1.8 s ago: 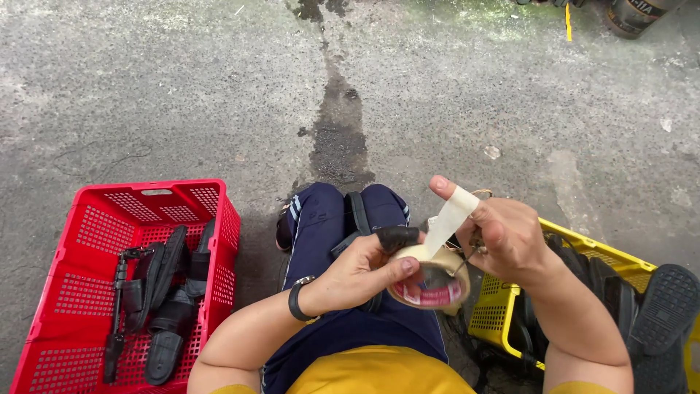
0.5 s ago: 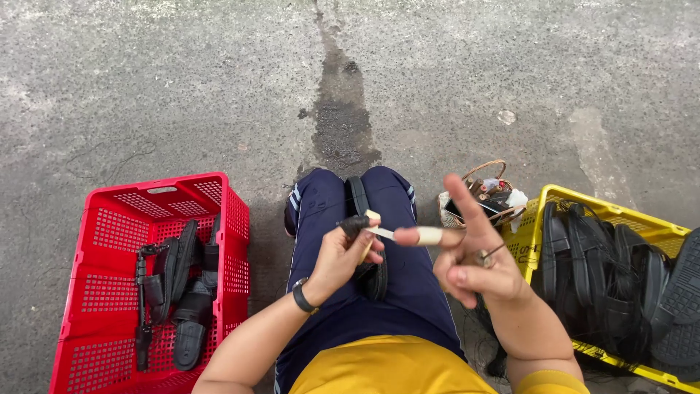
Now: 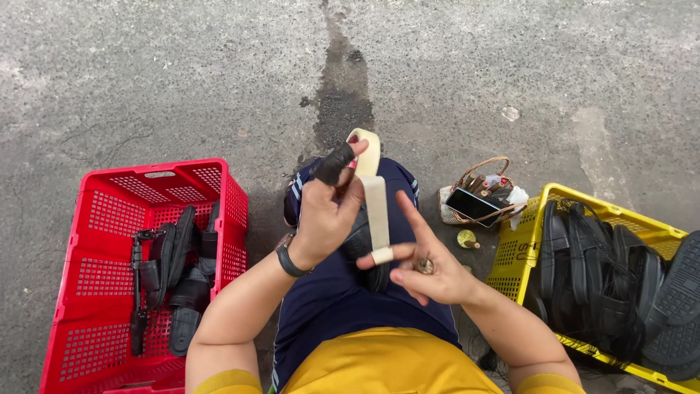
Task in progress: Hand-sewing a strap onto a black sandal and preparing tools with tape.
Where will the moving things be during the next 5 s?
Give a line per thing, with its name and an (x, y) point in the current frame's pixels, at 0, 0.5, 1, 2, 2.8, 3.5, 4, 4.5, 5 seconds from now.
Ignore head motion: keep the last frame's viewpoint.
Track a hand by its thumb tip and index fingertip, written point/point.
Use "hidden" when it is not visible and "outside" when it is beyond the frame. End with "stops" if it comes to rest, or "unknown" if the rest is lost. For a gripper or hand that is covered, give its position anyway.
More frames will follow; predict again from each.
roll of masking tape: (363, 152) (365, 226) (358, 218) (405, 251) (363, 258) (359, 254) (340, 245) (383, 301) (372, 310)
wooden-handled sewing awl: (424, 266) (438, 241) (469, 242) (460, 246) hidden hidden hidden (451, 240) (449, 246)
left hand: (367, 178)/(362, 139) (407, 280)/(403, 268) (389, 245)/(394, 241) (422, 254)/(411, 212) (384, 226)/(386, 213) (383, 231)/(379, 226) (381, 244)/(379, 234) (401, 319)/(415, 256) (388, 250)/(370, 231)
right hand: (396, 275)/(402, 193) (410, 244)/(434, 169) (437, 228)/(507, 179) (446, 224)/(428, 191) (404, 209)/(382, 186) (393, 200)/(383, 162) (394, 205)/(392, 212) (422, 228)/(407, 205) (432, 229)/(379, 234)

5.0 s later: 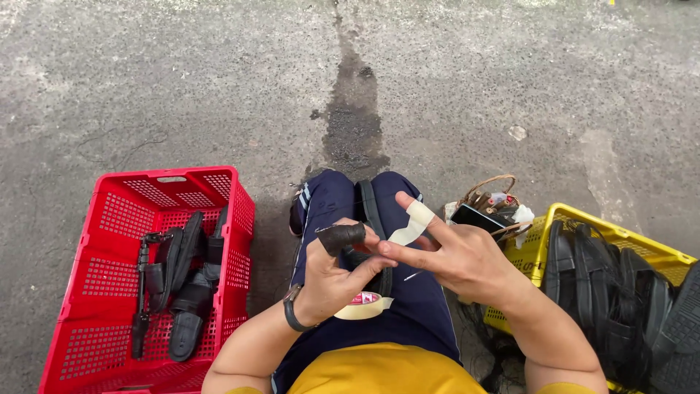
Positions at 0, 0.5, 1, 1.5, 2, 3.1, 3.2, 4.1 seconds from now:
wooden-handled sewing awl: (451, 259) (449, 265) (459, 279) (467, 273) (474, 288) (437, 305) (439, 302) (413, 301)
left hand: (391, 261)/(374, 241) (400, 259)/(398, 244) (409, 271)/(408, 258) (402, 282)/(396, 279) (400, 274)/(393, 271) (405, 289)/(409, 271) (404, 281)/(412, 265) (377, 305)/(375, 287)
right hand: (435, 242)/(383, 245) (427, 244)/(478, 233) (433, 257)/(468, 242) (448, 245)/(474, 238) (441, 270)/(486, 238) (412, 292)/(422, 255) (412, 297)/(418, 240) (389, 305)/(389, 301)

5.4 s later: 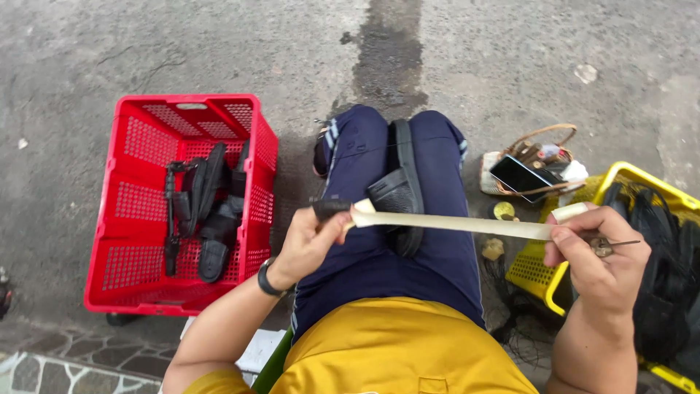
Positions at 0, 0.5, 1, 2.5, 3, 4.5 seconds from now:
roll of masking tape: (357, 216) (189, 211) (229, 254) hidden hidden hidden
wooden-handled sewing awl: (600, 246) hidden hidden (629, 169) (429, 244) (485, 223)
long strip of masking tape: (459, 223) (509, 217) (557, 211) (383, 217) (428, 214) (418, 241)
left hand: (344, 217)/(353, 215) (190, 198)/(171, 180) (248, 220)/(227, 199) (422, 168)/(409, 72) (440, 277)/(483, 222) (401, 247)/(429, 249)

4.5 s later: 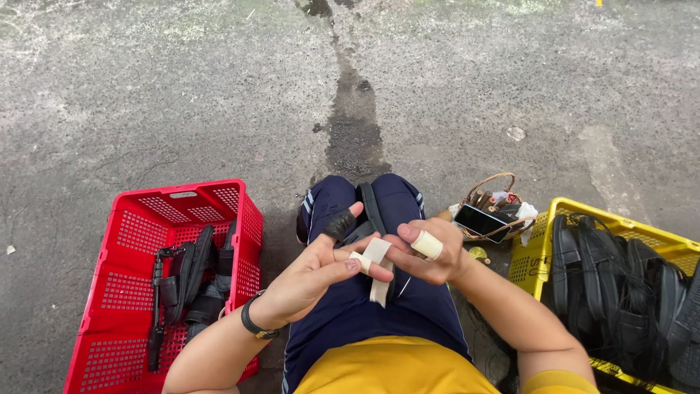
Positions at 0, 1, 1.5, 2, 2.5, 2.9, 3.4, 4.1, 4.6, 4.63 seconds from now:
wooden-handled sewing awl: (429, 243) (428, 251) (428, 254) (430, 288) (437, 274) (462, 232) (436, 254) (445, 260) (446, 307) (446, 307)
long strip of masking tape: (377, 263) (382, 209) (405, 248) (382, 286) (391, 276) (397, 282) (393, 270) (395, 275) (392, 282) (392, 282)
left hand: (360, 263)/(384, 265) (354, 304)/(352, 296) (378, 294)/(369, 233) (365, 279)/(337, 218) (363, 278)/(365, 209) (377, 278)/(389, 227) (394, 318)/(374, 238) (400, 310)/(389, 257) (390, 304)/(375, 245) (391, 304)/(375, 245)
right hand: (391, 235)/(384, 246) (380, 199)/(366, 204) (430, 242)/(428, 238) (399, 299)/(388, 295) (398, 264)/(392, 272) (403, 253)/(395, 263) (430, 259)/(392, 254) (419, 266)/(420, 265) (401, 312)/(404, 298) (402, 311)/(405, 298)

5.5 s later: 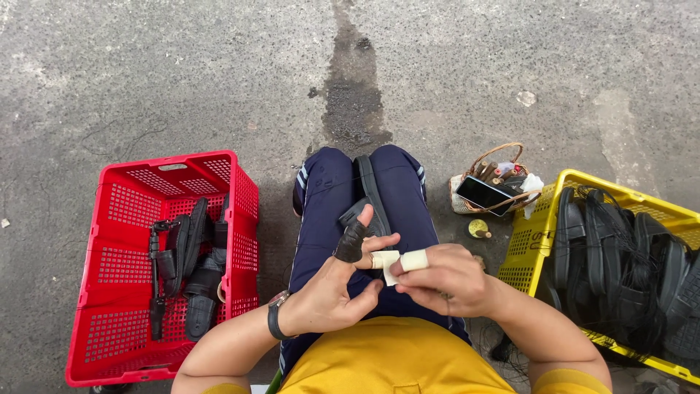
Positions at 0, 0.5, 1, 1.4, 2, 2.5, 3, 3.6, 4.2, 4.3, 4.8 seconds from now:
wooden-handled sewing awl: (448, 295) (438, 288) (459, 257) (453, 263) (419, 253) (459, 257) (439, 248) (415, 236) (401, 232) (406, 221) (420, 225)
black slide sandal: (370, 210) (370, 210) (370, 210) (370, 210) (370, 210) (370, 210) (370, 210) (370, 210) (363, 207) (358, 197) (363, 211)
left hand: (379, 282)/(383, 227) (376, 293)/(407, 256) (372, 254)/(373, 222) (337, 232)/(340, 222) (367, 264)/(366, 257) (347, 230)/(341, 232) (251, 206)/(245, 191) (365, 213)/(379, 222) (357, 187)/(362, 197) (388, 248)/(372, 251) (331, 263)/(319, 236)
right hand: (404, 291)/(399, 281) (401, 282)/(396, 277) (436, 247)/(425, 242) (440, 253)/(443, 237) (396, 251)/(386, 252) (438, 228)/(433, 218) (413, 240)/(407, 215) (397, 256)/(388, 213) (386, 225)/(374, 218) (380, 227)/(368, 208) (406, 235)/(385, 228)

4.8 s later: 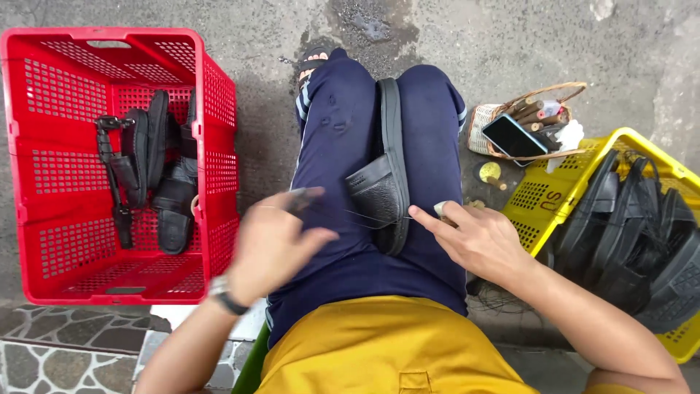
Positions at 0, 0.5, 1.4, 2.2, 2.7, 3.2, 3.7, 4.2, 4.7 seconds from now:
wooden-handled sewing awl: (459, 217) (467, 212) (423, 235) (421, 224) (445, 230) (457, 244) (447, 256) hidden hidden
left hand: (335, 236)/(321, 198) (400, 253)/(392, 155) (394, 249)/(389, 233) (385, 252)/(375, 236) (390, 246)/(374, 228) (393, 261)/(400, 242) (373, 272)/(373, 271) (362, 231)/(348, 224) (339, 220)/(325, 180)
right hand: (437, 224)/(412, 210) (450, 229)/(415, 211) (424, 245)/(421, 236) (426, 227)/(414, 222) (444, 236)/(422, 225) (433, 257)/(421, 239) (423, 258)/(411, 253) outside/(666, 199) (683, 178)/(692, 190)

